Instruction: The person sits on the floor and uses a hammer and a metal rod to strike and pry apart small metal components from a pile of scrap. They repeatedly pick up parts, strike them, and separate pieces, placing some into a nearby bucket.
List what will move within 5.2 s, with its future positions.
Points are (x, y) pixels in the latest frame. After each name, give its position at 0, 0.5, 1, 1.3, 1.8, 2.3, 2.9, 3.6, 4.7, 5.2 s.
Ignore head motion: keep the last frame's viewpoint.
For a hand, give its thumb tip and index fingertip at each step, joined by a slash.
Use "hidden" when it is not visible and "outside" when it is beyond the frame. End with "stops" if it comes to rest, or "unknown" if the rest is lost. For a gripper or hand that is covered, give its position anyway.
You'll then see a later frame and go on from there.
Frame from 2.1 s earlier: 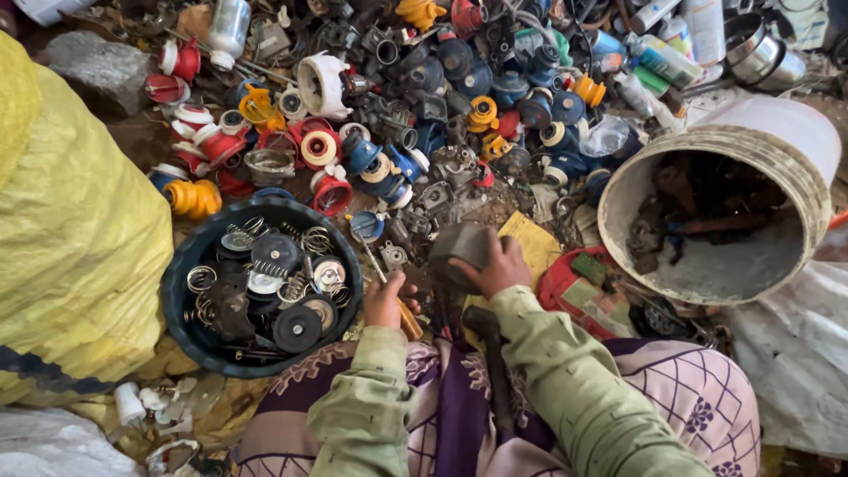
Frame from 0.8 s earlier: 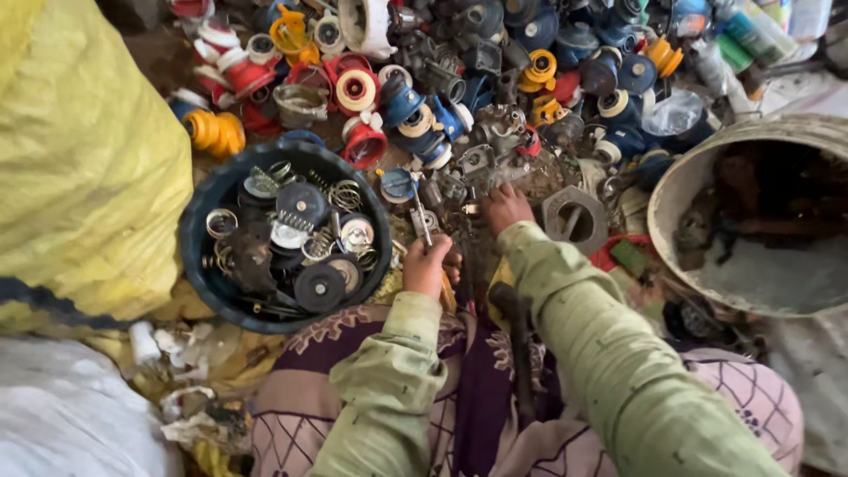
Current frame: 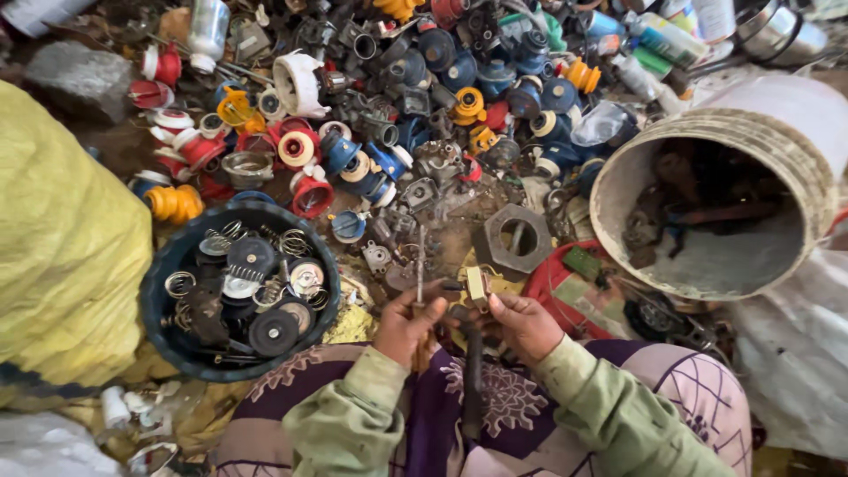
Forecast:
yellow-handled screwdriver: (420, 294) (426, 304) (438, 315) (410, 298) (436, 300) (398, 306) (377, 284) (432, 302) (417, 290) (400, 288)
small cream transformer with copper coil: (476, 285) (467, 308) (473, 304) (464, 310) (460, 316) (476, 315) (496, 314) (489, 323) (473, 318) (466, 306)
left hand: (439, 304)/(445, 287) (455, 313)/(448, 302) (464, 315)/(459, 304) (431, 293)/(431, 296) (454, 311)/(451, 308) (405, 280)/(406, 284) (396, 282)/(392, 285) (464, 310)/(461, 297) (439, 296)/(441, 296) (431, 289)/(428, 278)
right hand: (497, 299)/(477, 304) (488, 324)/(460, 298) (473, 310)/(466, 299) (465, 313)/(453, 308) (470, 311)/(458, 330) (478, 308)/(461, 329) (504, 281)/(478, 303) (516, 276)/(459, 309) (493, 283)/(453, 304) (473, 320)/(456, 292)

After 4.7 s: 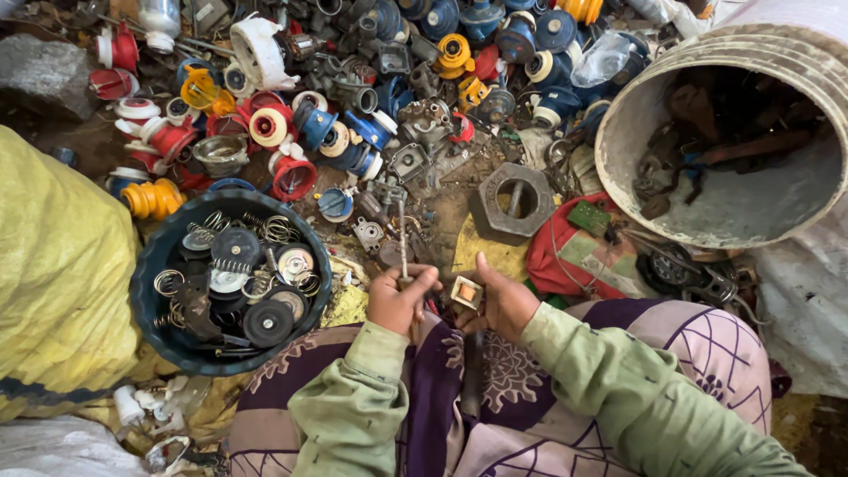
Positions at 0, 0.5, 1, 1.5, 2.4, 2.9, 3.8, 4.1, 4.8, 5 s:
yellow-handled screwdriver: (404, 269) (384, 270) (420, 278) (421, 272) (395, 281) (411, 272) (460, 264) (454, 275) (437, 312) (435, 312)
small cream transformer with copper coil: (466, 293) (457, 281) (472, 286) (469, 278) (465, 272) (463, 271) (437, 297) (367, 257) (367, 276) (369, 277)
left hand: (428, 274)/(431, 274) (417, 268)/(414, 256) (439, 288)/(449, 278) (444, 299)/(449, 270) (400, 261)/(408, 252) (420, 262)/(426, 248) (429, 271)/(456, 255) (337, 239)/(366, 222) (352, 241)/(366, 251) (356, 241)/(370, 255)
right hand: (483, 255)/(444, 280) (464, 297)/(446, 268) (480, 270)/(451, 298) (487, 260)/(462, 288) (484, 252)/(466, 279) (484, 253)/(462, 273) (461, 297)/(470, 276) (485, 304)/(476, 273) (455, 334)/(428, 299) (452, 334)/(426, 301)

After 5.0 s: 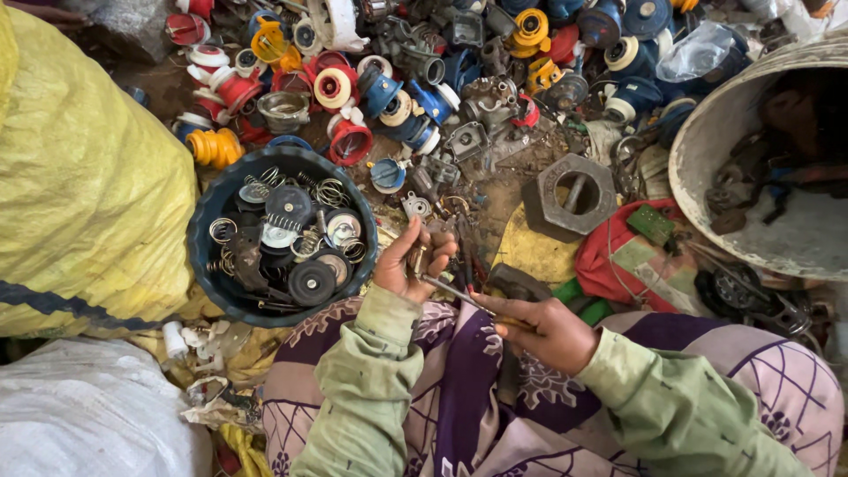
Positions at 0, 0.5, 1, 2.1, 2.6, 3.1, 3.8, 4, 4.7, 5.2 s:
yellow-handled screwdriver: (482, 306) (480, 312) (480, 322) (482, 310) (473, 322) (471, 317) (473, 313) (470, 320) (479, 293) (518, 274)
small cream transformer with copper coil: (417, 260) (418, 261) (422, 269) (429, 260) (413, 265) (412, 260) (390, 260) (404, 263) (430, 277) (452, 284)
left hand: (409, 222)/(421, 238) (409, 223)/(423, 239) (414, 229)/(427, 247) (423, 225)/(431, 240) (398, 228)/(412, 244) (384, 233)/(402, 241) (370, 238)/(394, 231) (383, 245)/(407, 250) (408, 238)/(429, 236) (439, 260)/(467, 217)
right hand: (497, 331)/(474, 293) (497, 333)/(472, 298) (496, 339)/(470, 313) (497, 338)/(476, 297) (484, 339)/(461, 310) (477, 340)/(462, 297) (489, 346)/(470, 296) (483, 350)/(462, 305) (487, 332)/(480, 285) (495, 301)/(502, 279)

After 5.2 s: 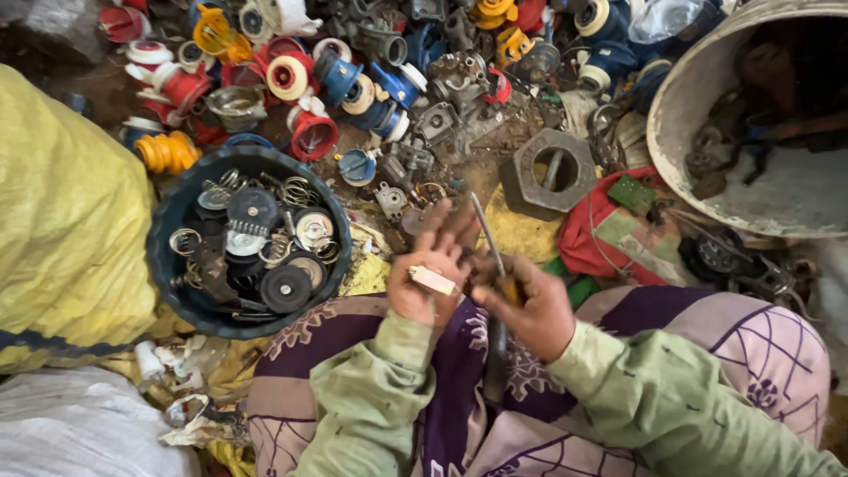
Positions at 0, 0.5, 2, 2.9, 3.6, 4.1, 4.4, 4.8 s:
yellow-handled screwdriver: (500, 265) hidden (500, 224) stops
small cream transformer with copper coil: (432, 280) (377, 252) (366, 242) (349, 235) (350, 234) (348, 237) (354, 230) (379, 246)
long dark-handled screwdriver: hidden hidden (546, 205) (463, 287) (451, 285) (446, 301) (451, 292) (492, 292)
left hand: (416, 256)/(443, 207) (355, 237)/(369, 241) (346, 221)/(360, 230) (306, 217)/(333, 224) (306, 215)/(338, 224) (299, 222)/(338, 228) (309, 212)/(347, 201) (353, 211)/(398, 226)
right hand: (479, 293)/(484, 269) (524, 252)/(525, 219) (603, 249)/(607, 226) (502, 329)/(486, 291) (494, 329)/(479, 297) (474, 345)/(465, 312) (485, 333)/(469, 305) (545, 322)/(517, 301)

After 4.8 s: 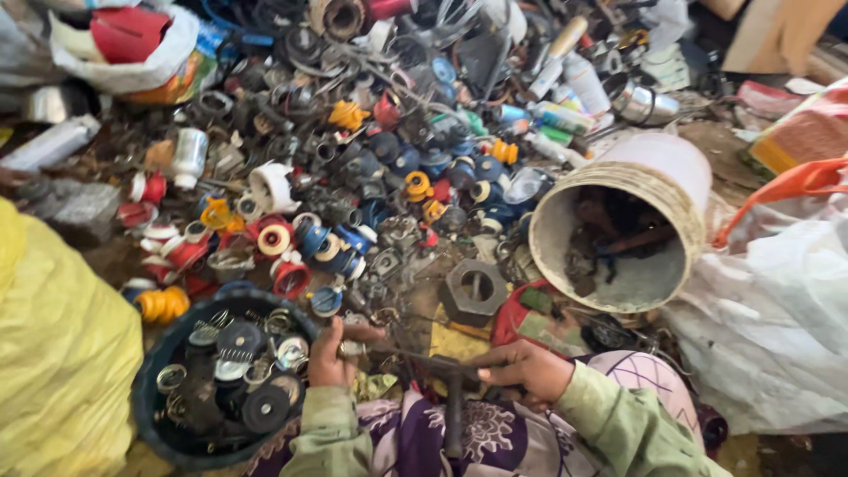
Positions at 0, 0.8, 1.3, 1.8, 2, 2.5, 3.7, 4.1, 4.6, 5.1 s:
small cream transformer with copper coil: (352, 348) (340, 361) (344, 357) (347, 354) (345, 355) (341, 351) (359, 370) hidden hidden hidden
long dark-handled screwdriver: (444, 363) (421, 386) (405, 402) (412, 397) (411, 403) (407, 410) (428, 404) stops
left hand: (332, 321)/(366, 331) (319, 328)/(342, 315) (323, 327)/(338, 307) (329, 327)/(343, 308) (328, 330)/(343, 311) (308, 328)/(333, 305) (331, 323)/(358, 355) (330, 320)/(360, 355) stops
right hand: (485, 376)/(464, 369) (529, 354)/(524, 323) (449, 439)/(420, 402) (450, 437)/(427, 401) (448, 447)/(429, 407) (437, 459)/(427, 421) (460, 426)/(439, 407) (465, 419)/(443, 403) (463, 424)/(442, 406) (463, 426)/(444, 406)

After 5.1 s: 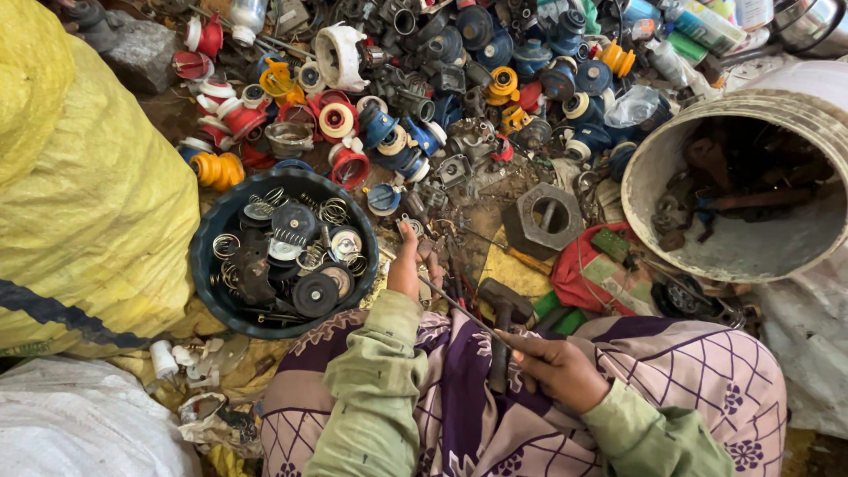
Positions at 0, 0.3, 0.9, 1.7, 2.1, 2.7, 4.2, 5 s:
small cream transformer with copper coil: hidden hidden hidden (411, 269) (411, 270) hidden (411, 264) (435, 287)
long dark-handled screwdriver: (482, 325) (482, 326) (480, 324) (471, 323) (468, 331) (467, 339) (468, 332) (511, 322)
left hand: (397, 225)/(425, 263) (401, 231)/(437, 268) (390, 241)/(423, 268) (355, 242)/(400, 257) (354, 249)/(398, 258) (366, 250)/(403, 253) (373, 248)/(404, 227) (393, 251)/(439, 252)
right hand: (515, 359)/(497, 335) (514, 363)/(499, 333) (515, 373)/(495, 325) (510, 376)/(481, 329) (494, 385)/(476, 338) (486, 388)/(472, 337) (492, 386)/(480, 345) (536, 370)/(522, 327)

